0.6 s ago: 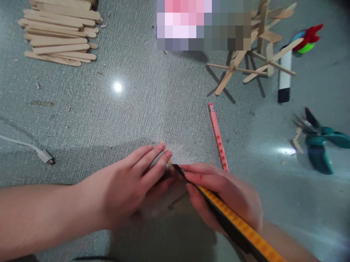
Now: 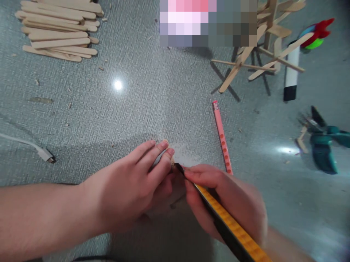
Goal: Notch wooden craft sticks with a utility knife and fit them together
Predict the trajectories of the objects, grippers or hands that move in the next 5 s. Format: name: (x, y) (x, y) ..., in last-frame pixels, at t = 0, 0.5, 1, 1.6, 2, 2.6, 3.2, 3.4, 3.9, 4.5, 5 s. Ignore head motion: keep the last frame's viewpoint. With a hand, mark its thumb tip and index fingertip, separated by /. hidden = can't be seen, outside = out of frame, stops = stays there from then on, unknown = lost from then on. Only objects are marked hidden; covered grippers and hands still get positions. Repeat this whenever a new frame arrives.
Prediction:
yellow and black utility knife: (225, 221) (221, 222) (231, 221) (234, 236) (240, 235) (274, 244) (256, 238) (246, 233) (228, 224) (217, 227) (215, 226)
left hand: (152, 219)/(170, 176) (152, 221)/(167, 175) (149, 221)/(174, 173) (152, 223)/(169, 174) (148, 221)/(169, 174) (151, 227)/(170, 175) (146, 217)/(171, 174) (147, 215)/(170, 173) (150, 218)/(168, 175) (162, 177)/(162, 165) (164, 177)/(161, 166)
right hand: (186, 183)/(183, 185) (189, 186)/(185, 187) (191, 183)/(185, 180) (188, 185)/(185, 189) (190, 186)/(189, 188) (201, 182)/(197, 181) (192, 182)/(189, 182) (192, 182)/(187, 182) (190, 183)/(184, 181) (186, 185)/(180, 189) (186, 187)/(181, 190)

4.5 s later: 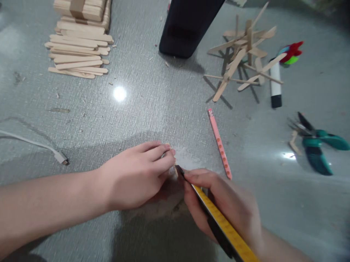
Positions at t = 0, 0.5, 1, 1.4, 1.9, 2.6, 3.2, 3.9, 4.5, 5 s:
yellow and black utility knife: (219, 221) (217, 221) (217, 221) (225, 221) (223, 216) (219, 220) (220, 226) (228, 226) (220, 230) (221, 231)
left hand: (166, 178)/(166, 167) (168, 179)/(165, 169) (166, 185)/(165, 170) (167, 185)/(167, 170) (170, 184)/(167, 170) (173, 184)/(166, 173) (175, 175)/(168, 169) (175, 177)/(167, 170) (177, 176)/(168, 170) (173, 173)/(166, 171)
right hand: (189, 184)/(184, 187) (190, 187)/(185, 188) (190, 188)/(183, 184) (195, 187)/(186, 180) (193, 184)/(186, 177) (189, 184)/(184, 183) (190, 185)/(184, 188) (194, 186)/(186, 183) (189, 184)/(181, 183) (189, 187)/(183, 185)

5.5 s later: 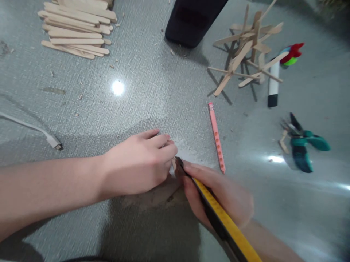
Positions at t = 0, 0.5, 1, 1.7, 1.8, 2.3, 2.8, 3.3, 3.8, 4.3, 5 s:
yellow and black utility knife: (219, 215) (246, 212) (266, 219) (243, 206) (233, 208) (228, 210) (225, 209) (213, 211) (207, 211) (207, 211) (214, 210)
wooden craft stick: (173, 159) (169, 160) (165, 157) (174, 166) (175, 164) (173, 166) stops
left hand: (173, 168)/(161, 165) (163, 157)/(159, 156) (166, 159)/(176, 147) (169, 163)/(169, 162) (170, 161)/(170, 163) (168, 165)/(157, 169) (167, 162)/(159, 168) (169, 172)/(155, 168) (166, 171)/(155, 169) stops
right hand: (188, 178)/(182, 170) (199, 174)/(198, 165) (201, 169)/(196, 165) (194, 173)/(192, 170) (188, 174)/(189, 171) (188, 175)/(183, 173) (186, 175)/(182, 173) (185, 177)/(180, 177) (183, 177)/(178, 179) (184, 178)/(177, 180) (187, 180)/(180, 177)

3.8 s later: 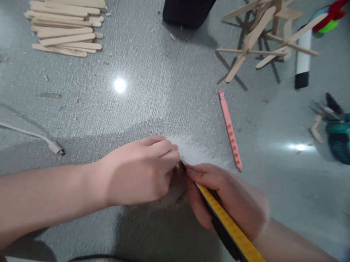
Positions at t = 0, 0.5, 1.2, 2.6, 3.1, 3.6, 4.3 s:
yellow and black utility knife: (222, 218) (221, 217) (231, 217) (232, 223) (226, 227) (263, 230) (287, 227)
wooden craft stick: (178, 166) (178, 166) (178, 165) (177, 165) (178, 167) (178, 166) (173, 151)
left hand: (172, 172)/(161, 169) (171, 170)/(162, 167) (172, 171)/(161, 168) (172, 169)/(164, 165) (172, 168)/(163, 167) (175, 168)/(170, 160) (173, 175)/(169, 169)
right hand: (192, 178)/(186, 181) (192, 179)/(185, 182) (196, 181)/(188, 179) (192, 179)/(187, 179) (192, 182)/(187, 187) (203, 183)/(204, 177) (206, 174)/(203, 169)

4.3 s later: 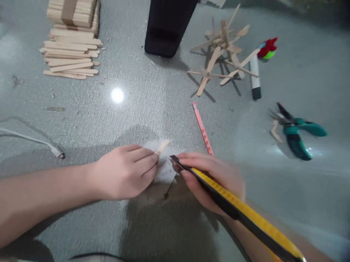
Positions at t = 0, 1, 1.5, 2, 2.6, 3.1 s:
yellow and black utility knife: (235, 205) (203, 199) (198, 198) (194, 201) (213, 199) (206, 203)
wooden craft stick: (157, 153) (157, 158) (156, 158) (156, 158) (156, 159) (153, 162)
left hand: (156, 172)/(155, 168) (154, 173)/(149, 177) (157, 174)/(151, 178) (157, 173)/(151, 178) (157, 158)/(156, 152) (153, 171)/(174, 153)
right hand: (184, 170)/(179, 165) (172, 172)/(163, 164) (172, 173)/(161, 165) (171, 175)/(166, 174) (181, 175)/(174, 167) (173, 174)/(166, 170)

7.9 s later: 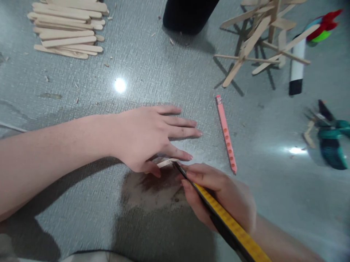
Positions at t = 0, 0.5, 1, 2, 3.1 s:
yellow and black utility knife: (221, 216) (211, 221) (220, 217) (226, 218) hidden
right hand: (184, 177)/(181, 184) (182, 182)/(181, 189) (186, 181)/(182, 180) (186, 178)/(186, 177) unknown

